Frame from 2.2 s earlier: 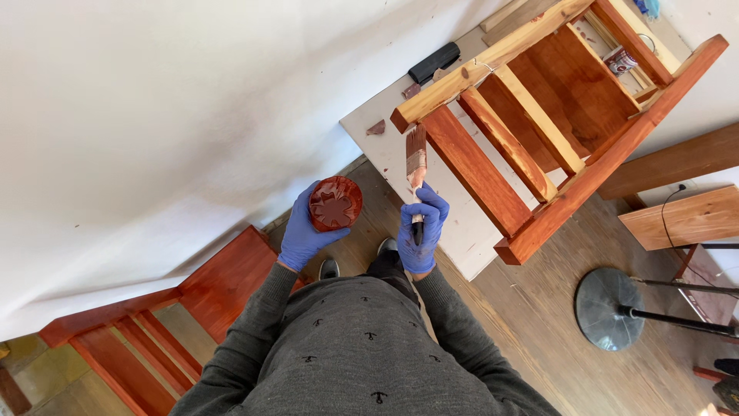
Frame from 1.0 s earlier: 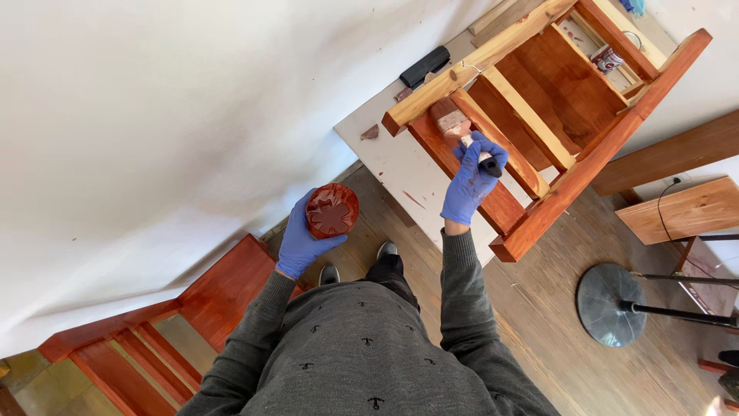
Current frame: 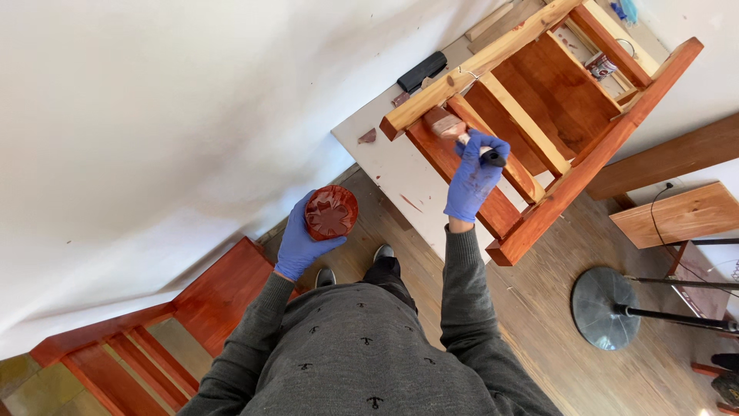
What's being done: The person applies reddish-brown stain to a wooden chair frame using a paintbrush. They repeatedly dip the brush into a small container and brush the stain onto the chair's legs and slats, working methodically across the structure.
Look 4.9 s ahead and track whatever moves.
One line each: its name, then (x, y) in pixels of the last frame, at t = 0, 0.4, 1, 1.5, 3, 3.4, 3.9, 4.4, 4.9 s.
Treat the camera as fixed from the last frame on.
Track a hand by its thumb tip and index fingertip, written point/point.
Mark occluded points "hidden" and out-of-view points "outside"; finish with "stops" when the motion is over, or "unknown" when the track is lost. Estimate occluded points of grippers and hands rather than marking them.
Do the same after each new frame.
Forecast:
small round container of red-brown stain: (330, 213) (335, 212) (340, 204) (347, 198) (366, 190) (367, 184) (367, 178) (360, 181) (341, 196)
paintbrush with black-tipped handle: (463, 136) (463, 135) (460, 141) (456, 137) (393, 200) (403, 196) (404, 194) (463, 132) (483, 134)
left hand: (344, 244)/(315, 195) (348, 245)/(321, 193) (353, 240)/(326, 186) (358, 232)/(332, 177) (378, 228)/(353, 160) (379, 223)/(353, 157) (379, 213)/(352, 154) (376, 215)/(344, 163) (358, 229)/(325, 179)
right hand: (477, 131)/(482, 137) (479, 128)/(483, 133) (478, 130)/(478, 138) (470, 126)/(472, 133) (390, 201)/(390, 201) (401, 203)/(402, 205) (401, 212)/(399, 210) (475, 130)/(479, 135) (497, 125)/(501, 133)

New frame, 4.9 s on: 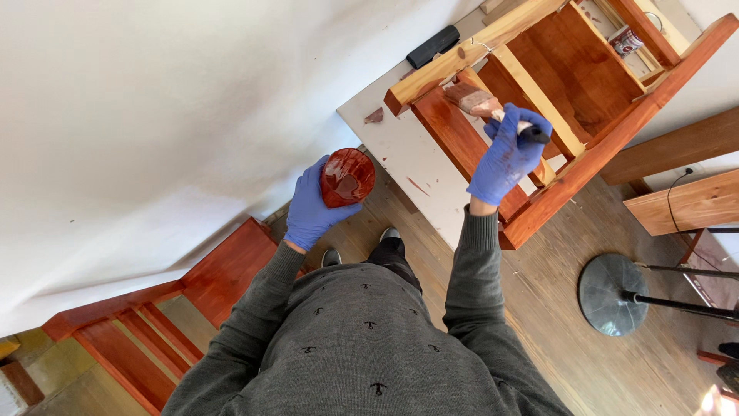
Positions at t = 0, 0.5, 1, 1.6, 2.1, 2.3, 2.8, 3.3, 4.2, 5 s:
small round container of red-brown stain: (346, 178) (345, 190) (350, 191) (348, 193) (348, 194) (348, 191) (366, 191) (409, 225) (529, 326) (583, 353)
paintbrush with black-tipped handle: (497, 113) (470, 107) (459, 99) (456, 108) (466, 109) (458, 122) (471, 173) (519, 261) (643, 408) (645, 409)
left hand: (364, 212)/(331, 160) (361, 223)/(331, 172) (362, 224)/(335, 174) (359, 227)/(334, 177) (361, 228)/(333, 175) (360, 228)/(333, 173) (372, 226)/(361, 179) (415, 264)/(402, 203) (530, 356)/(524, 294) (571, 379)/(592, 331)
right hand: (513, 104)/(516, 112) (480, 90)/(485, 96) (468, 82)/(473, 92) (464, 90)/(469, 97) (478, 101)/(483, 105) (469, 117)/(473, 118) (489, 184)/(493, 181) (548, 276)/(552, 277) outside (646, 411)/(650, 408)

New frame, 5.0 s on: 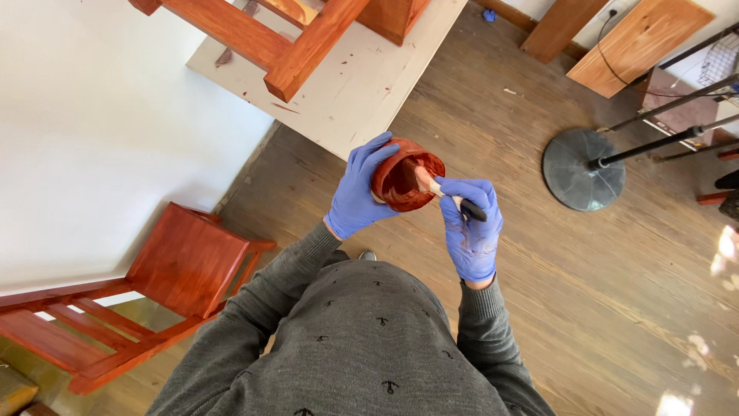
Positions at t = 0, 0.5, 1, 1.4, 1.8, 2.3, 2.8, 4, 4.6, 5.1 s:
small round container of red-brown stain: (408, 176) (401, 166) (395, 159) (383, 150) (370, 147) (326, 137) (282, 111) (312, 67) stops
paintbrush with black-tipped handle: (441, 191) (433, 180) (442, 169) (422, 157) (442, 152) (426, 116) (403, 51) outside outside outside
left hand: (413, 208)/(399, 148) (407, 198)/(393, 136) (405, 196)/(386, 132) (393, 183)/(367, 123) (385, 182)/(349, 123) (352, 173)/(300, 118) (313, 145)/(254, 90) (352, 65)/(274, 77) stops
right hand: (441, 193)/(447, 189) (433, 181)/(440, 177) (443, 177)/(449, 175) (426, 171)/(429, 165) (454, 163)/(465, 158) (467, 114)/(472, 110) (430, 36)/(448, 25) outside outside outside

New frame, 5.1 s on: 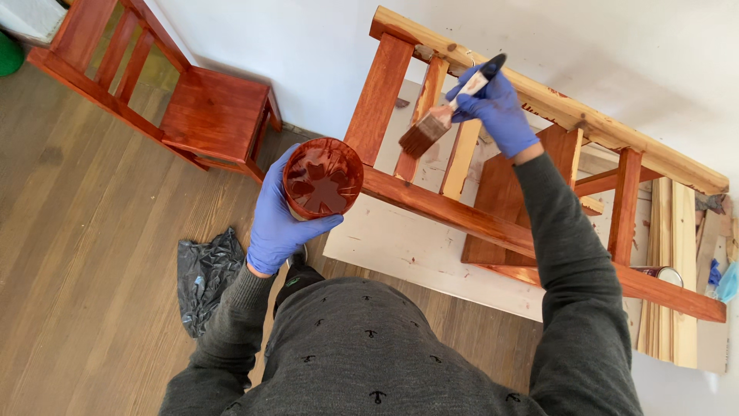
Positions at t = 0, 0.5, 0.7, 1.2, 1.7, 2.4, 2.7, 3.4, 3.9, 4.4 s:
small round container of red-brown stain: (322, 179) (337, 157) (329, 156) (327, 159) (317, 124) (334, 87) (343, 84) (341, 84) (338, 87) (336, 88)
paintbrush with black-tipped handle: (450, 107) (445, 118) (438, 120) (459, 88) (481, 60) (455, 90) (471, 72) (464, 70) (477, 53) (469, 52)
left hand: (341, 217)/(301, 147) (350, 197)/(312, 122) (345, 196)/(307, 123) (344, 199)/(304, 127) (328, 163)/(298, 88) (329, 126)/(327, 54) (336, 120)/(339, 52) (336, 128)/(338, 52) (333, 124)/(334, 54) (330, 126)/(330, 57)
right hand: (458, 103)/(457, 85) (452, 101)/(451, 87) (442, 113)/(439, 96) (461, 86)/(463, 71) (490, 49)/(495, 35) (459, 87)/(460, 75) (478, 60)/(490, 42) (466, 74)/(468, 56) (470, 56)/(474, 50) (471, 50)/(474, 44)

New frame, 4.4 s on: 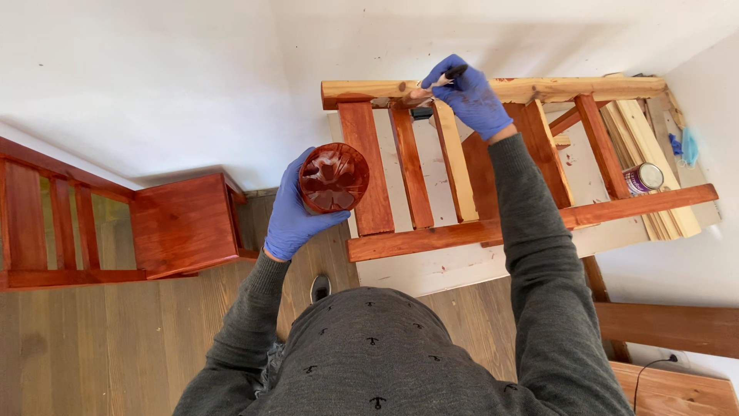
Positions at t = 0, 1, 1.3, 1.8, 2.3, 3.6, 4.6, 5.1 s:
small round container of red-brown stain: (333, 178) (335, 185) (332, 188) (322, 190) (319, 198) (347, 292) (374, 324) (377, 328)
paintbrush with black-tipped handle: (430, 88) (433, 131) (430, 86) (439, 180) (437, 104) (496, 324) (423, 372) (418, 371)
left hand: (346, 213)/(312, 151) (346, 221)/(316, 157) (343, 223)/(314, 159) (332, 233)/(305, 160) (325, 239)/(305, 166) (350, 340)/(331, 260) (372, 357)/(369, 297) (377, 358)/(376, 300)
right hand: (430, 85)/(432, 81) (430, 128)/(428, 121) (427, 84)/(429, 79) (439, 178)/(429, 165) (433, 111)/(430, 96) (526, 345)/(529, 341) (420, 384)/(434, 376) (414, 366)/(420, 364)

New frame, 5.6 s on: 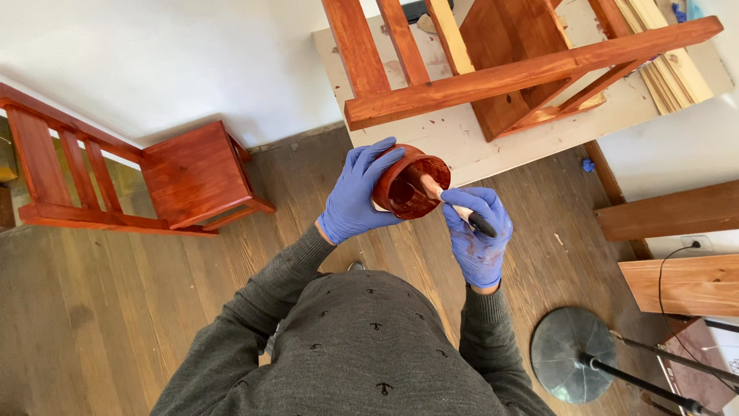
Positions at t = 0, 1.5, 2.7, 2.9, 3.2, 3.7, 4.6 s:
small round container of red-brown stain: (411, 183) (439, 102) (452, 113) (458, 124) (446, 135) (452, 124) (446, 115)
paintbrush with black-tipped handle: (448, 200) (513, 111) (481, 3) outside (477, 2) outside outside
left hand: (413, 218)/(405, 153) (449, 148)/(427, 73) (489, 135)/(422, 109) (486, 141)/(428, 117) (474, 150)/(415, 125) (480, 139)/(420, 113) (484, 127)/(417, 114)
right hand: (445, 199)/(447, 194) (506, 136)/(508, 128) outside outside outside outside (446, 3)/outside

